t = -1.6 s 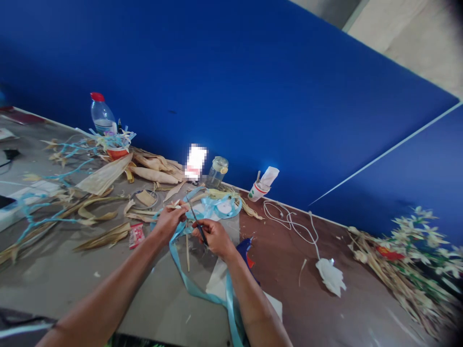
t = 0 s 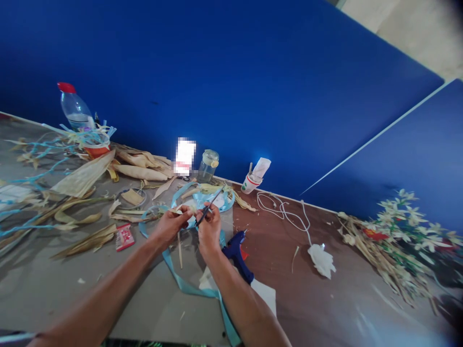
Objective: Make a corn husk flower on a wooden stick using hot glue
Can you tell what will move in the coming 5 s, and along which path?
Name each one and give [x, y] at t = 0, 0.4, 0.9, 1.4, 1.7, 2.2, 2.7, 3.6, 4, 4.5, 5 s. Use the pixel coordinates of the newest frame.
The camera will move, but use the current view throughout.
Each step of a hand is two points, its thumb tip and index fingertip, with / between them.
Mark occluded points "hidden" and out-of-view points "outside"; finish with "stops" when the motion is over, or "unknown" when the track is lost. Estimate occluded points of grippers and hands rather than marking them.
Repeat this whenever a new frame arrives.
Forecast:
black-handled scissors: [207, 208] [202, 212] [189, 223] [187, 225] [187, 225] [187, 224] [203, 208] [211, 207] [211, 207] [202, 207] [205, 207]
small corn husk flower: [177, 212] [171, 206] [163, 201] [163, 201] [164, 201] [163, 201] [179, 214] [179, 211] [178, 208] [181, 213] [181, 212]
left hand: [194, 212]/[191, 214] [186, 206]/[181, 211] [178, 203]/[172, 207] [180, 204]/[174, 208] [180, 205]/[173, 208] [180, 204]/[173, 209] [193, 226]/[188, 226] [196, 213]/[193, 216] [193, 213]/[189, 213] [193, 217]/[186, 223] [194, 214]/[193, 216]
right hand: [197, 211]/[205, 204] [191, 217]/[196, 209] [182, 230]/[183, 228] [178, 231]/[180, 227] [178, 231]/[179, 227] [179, 230]/[181, 226] [191, 214]/[200, 205] [202, 209]/[210, 203] [200, 211]/[208, 204] [193, 216]/[200, 201] [197, 211]/[204, 201]

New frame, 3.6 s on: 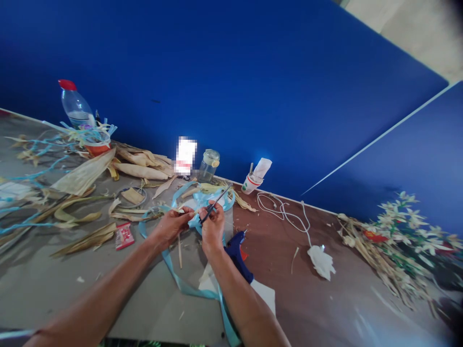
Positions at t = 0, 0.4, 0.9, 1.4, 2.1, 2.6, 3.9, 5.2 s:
black-handled scissors: [211, 207] [211, 207] [202, 207] [206, 207] [200, 213] [197, 218] [194, 219] [202, 218]
small corn husk flower: [179, 211] [179, 208] [181, 212] [181, 212] [172, 204] [168, 202] [169, 203] hidden
left hand: [197, 213]/[193, 216] [194, 213]/[189, 213] [194, 217]/[186, 223] [194, 214]/[194, 215] [186, 205]/[183, 209] [183, 203]/[178, 208] [183, 207]/[175, 217] unknown
right hand: [202, 209]/[210, 203] [201, 211]/[208, 204] [193, 215]/[200, 201] [197, 211]/[205, 201] [191, 219]/[194, 208] [194, 229]/[193, 224] [195, 231]/[192, 229] [196, 226]/[195, 221]

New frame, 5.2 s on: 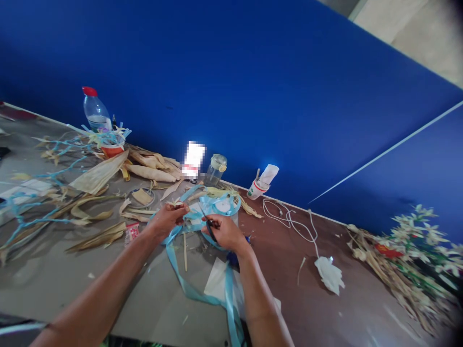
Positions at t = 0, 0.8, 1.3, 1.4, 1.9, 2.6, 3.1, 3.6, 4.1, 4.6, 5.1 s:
black-handled scissors: [208, 222] [216, 211] [212, 214] [205, 217] [190, 222] [189, 222] [189, 221] [189, 221] [189, 221] [206, 217] [203, 226]
small corn husk flower: hidden [188, 215] [184, 208] [182, 208] [176, 204] [176, 203] [176, 203] [176, 202] [177, 202] [176, 206] [181, 207]
right hand: [202, 230]/[201, 224] [207, 216]/[211, 204] [201, 218]/[207, 207] [196, 221]/[201, 211] [186, 229]/[186, 222] [191, 231]/[185, 225] [191, 230]/[185, 225] [190, 231]/[185, 226] [191, 231]/[185, 227] [199, 227]/[205, 220] [206, 224]/[207, 224]

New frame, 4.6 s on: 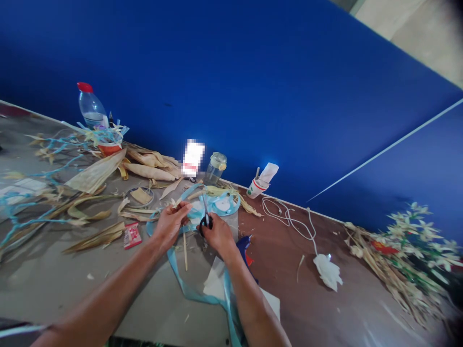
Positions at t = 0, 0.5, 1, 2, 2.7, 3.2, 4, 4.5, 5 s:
black-handled scissors: [206, 216] [204, 225] [210, 228] stops
small corn husk flower: [176, 204] [181, 206] [188, 210] [191, 210] [195, 208] [198, 207] [198, 209] [199, 214] [200, 219]
left hand: [194, 205]/[189, 210] [198, 210]/[194, 212] [203, 214]/[200, 217] [204, 219]/[198, 222] [203, 219]/[205, 213] [199, 216]/[200, 214] [198, 215]/[197, 215] [200, 221]/[201, 218] [199, 224]/[199, 220]
right hand: [199, 226]/[205, 219] [206, 222]/[207, 222] [204, 212]/[203, 216] [200, 219]/[201, 224] [214, 207]/[214, 213] [218, 206]/[217, 210] [211, 210]/[211, 215] [208, 212]/[208, 217] [205, 216]/[205, 221]

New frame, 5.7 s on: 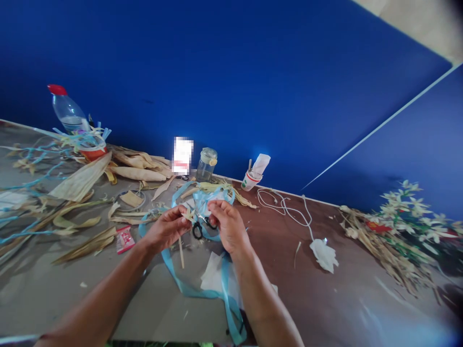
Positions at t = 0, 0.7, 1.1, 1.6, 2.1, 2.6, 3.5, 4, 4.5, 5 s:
small corn husk flower: [188, 211] [187, 210] [184, 210] [179, 207] [179, 206] [180, 207] [181, 208] [179, 207] [181, 211] [184, 213]
blue hot glue gun: [237, 242] [236, 246] [240, 246] [228, 236] [206, 242] [203, 241] [201, 242] [214, 245] [229, 243] [231, 247]
left hand: [187, 220]/[186, 217] [185, 218]/[183, 214] [185, 218]/[181, 216] [179, 215]/[177, 217] [179, 214]/[176, 212] [179, 214]/[177, 212] [179, 213]/[177, 213] [179, 213]/[176, 213] [180, 217]/[176, 218] [182, 218]/[181, 218]
right hand: [211, 204]/[209, 206] [233, 257]/[239, 247] [244, 254]/[243, 247] [222, 254]/[215, 241] [202, 259]/[204, 249] [199, 258]/[202, 246] [197, 258]/[202, 250] [216, 257]/[218, 247] [233, 237]/[231, 229] [188, 212]/[187, 217]

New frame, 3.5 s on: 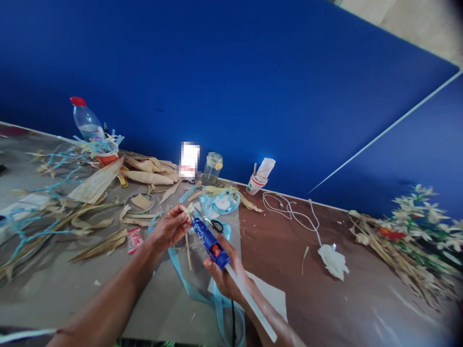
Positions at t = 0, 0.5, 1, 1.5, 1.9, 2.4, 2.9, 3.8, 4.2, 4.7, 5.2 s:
blue hot glue gun: [211, 242] [223, 246] [236, 245] [240, 246] stops
right hand: [205, 259]/[210, 252] [223, 259]/[225, 250] [239, 240]/[238, 232] [196, 214]/[195, 219] [197, 214]/[196, 220] [197, 213]/[195, 220] [212, 205]/[209, 209] [192, 216]/[191, 216] [194, 218]/[192, 217] [193, 218]/[192, 218] [205, 208]/[201, 211]

